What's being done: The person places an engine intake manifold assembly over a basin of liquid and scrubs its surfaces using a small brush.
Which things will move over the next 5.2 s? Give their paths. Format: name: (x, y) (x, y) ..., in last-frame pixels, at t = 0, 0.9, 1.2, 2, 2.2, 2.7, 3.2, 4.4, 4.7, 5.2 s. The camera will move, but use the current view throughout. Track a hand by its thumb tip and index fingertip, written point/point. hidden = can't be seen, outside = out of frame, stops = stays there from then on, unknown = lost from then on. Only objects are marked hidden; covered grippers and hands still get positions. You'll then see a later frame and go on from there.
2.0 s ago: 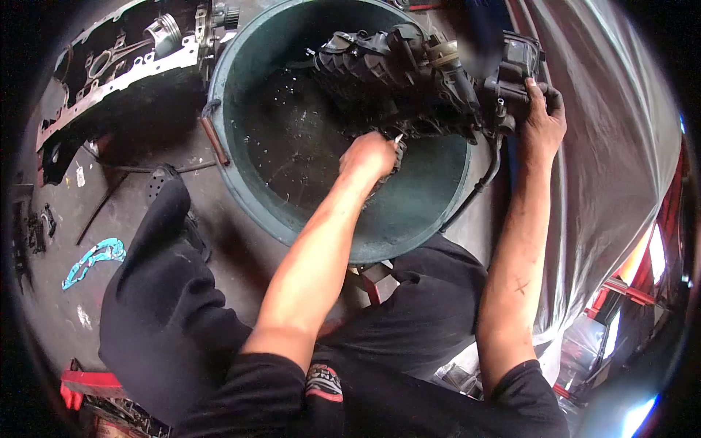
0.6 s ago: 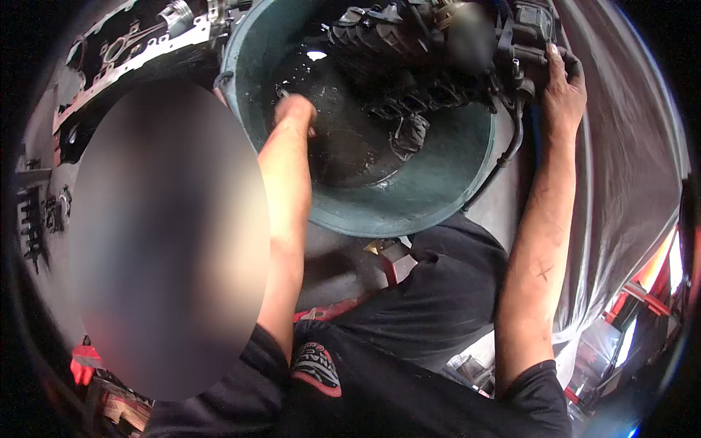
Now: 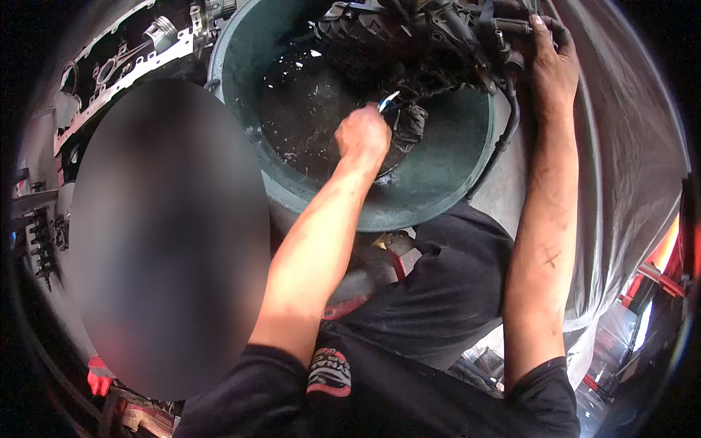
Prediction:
black engine intake manifold assembly: (429, 42) (417, 34) (418, 37) (423, 36) (425, 35) (422, 36) stops
blue and white toothbrush: (382, 106) (385, 105) (385, 102) (397, 94) (378, 114) (375, 111) (383, 102) hidden hidden (393, 89)
left hand: (381, 119)/(376, 116) (386, 115)/(378, 114) (389, 112)/(376, 114) (399, 99)/(391, 100) (383, 120)/(375, 123) (373, 121)/(367, 118) (379, 111)/(373, 106) (416, 72)/(392, 81) (411, 75)/(389, 80) (415, 83)/(386, 83)

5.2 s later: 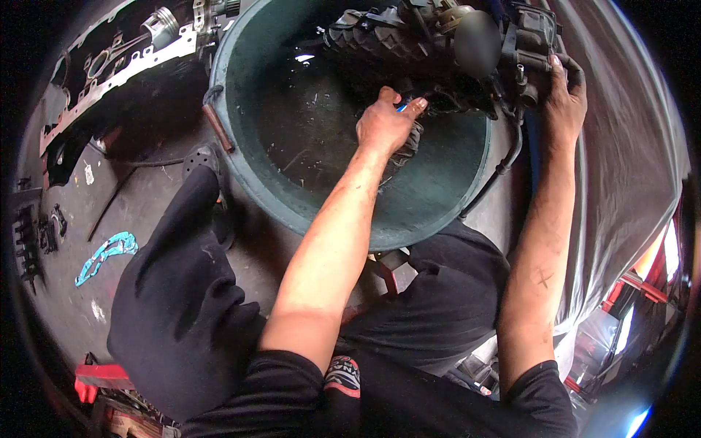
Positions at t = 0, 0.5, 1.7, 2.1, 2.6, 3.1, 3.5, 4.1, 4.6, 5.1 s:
black engine intake manifold assembly: (438, 57) (438, 58) (441, 55) (436, 52) (437, 56) (429, 57) (429, 56) (445, 69) (493, 98) (518, 128)
blue and white toothbrush: (401, 108) hidden hidden (397, 119) (390, 118) (389, 121) (355, 121) (397, 115) (398, 115) (400, 120)
left hand: (425, 105)/(393, 101) (447, 120)/(393, 94) (421, 100)/(398, 97) (390, 127)/(387, 121) (386, 125)/(378, 122) (383, 134)/(380, 129) (350, 132)/(351, 127) (389, 125)/(387, 113) stops
right hand: (553, 59)/(547, 55) (554, 60)/(551, 59) (553, 59)/(552, 57) (550, 53)/(549, 53) (552, 57)/(549, 56) (551, 54)/(546, 50) (552, 53)/(546, 48) (552, 51)/(551, 48) (563, 70)/(565, 59) (577, 91)/(580, 72)

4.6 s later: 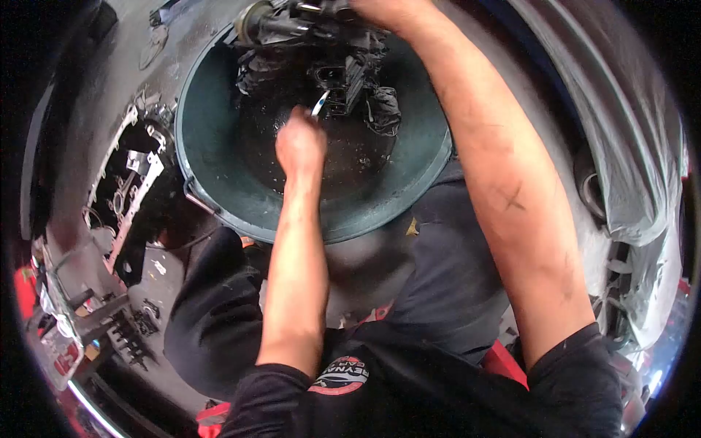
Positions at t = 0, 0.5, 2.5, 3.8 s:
black engine intake manifold assembly: (320, 46) (356, 47) hidden (322, 38)

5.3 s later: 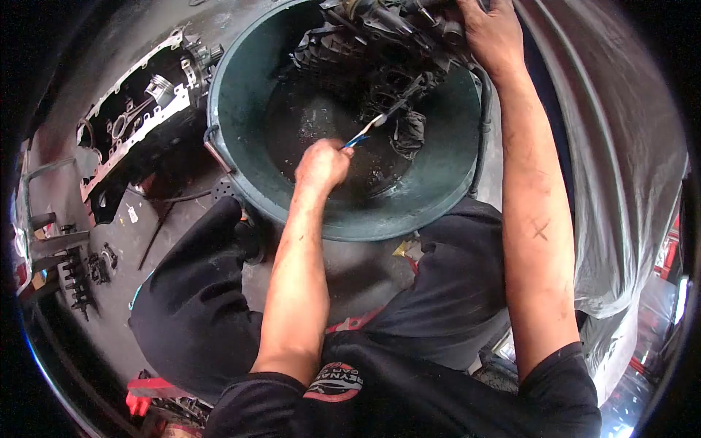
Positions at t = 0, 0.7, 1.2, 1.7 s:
black engine intake manifold assembly: (389, 49) (377, 51) (380, 52) (405, 51)
blue and white toothbrush: (357, 139) (376, 114) stops
left hand: (345, 145)/(340, 149) (375, 121)/(370, 125) stops

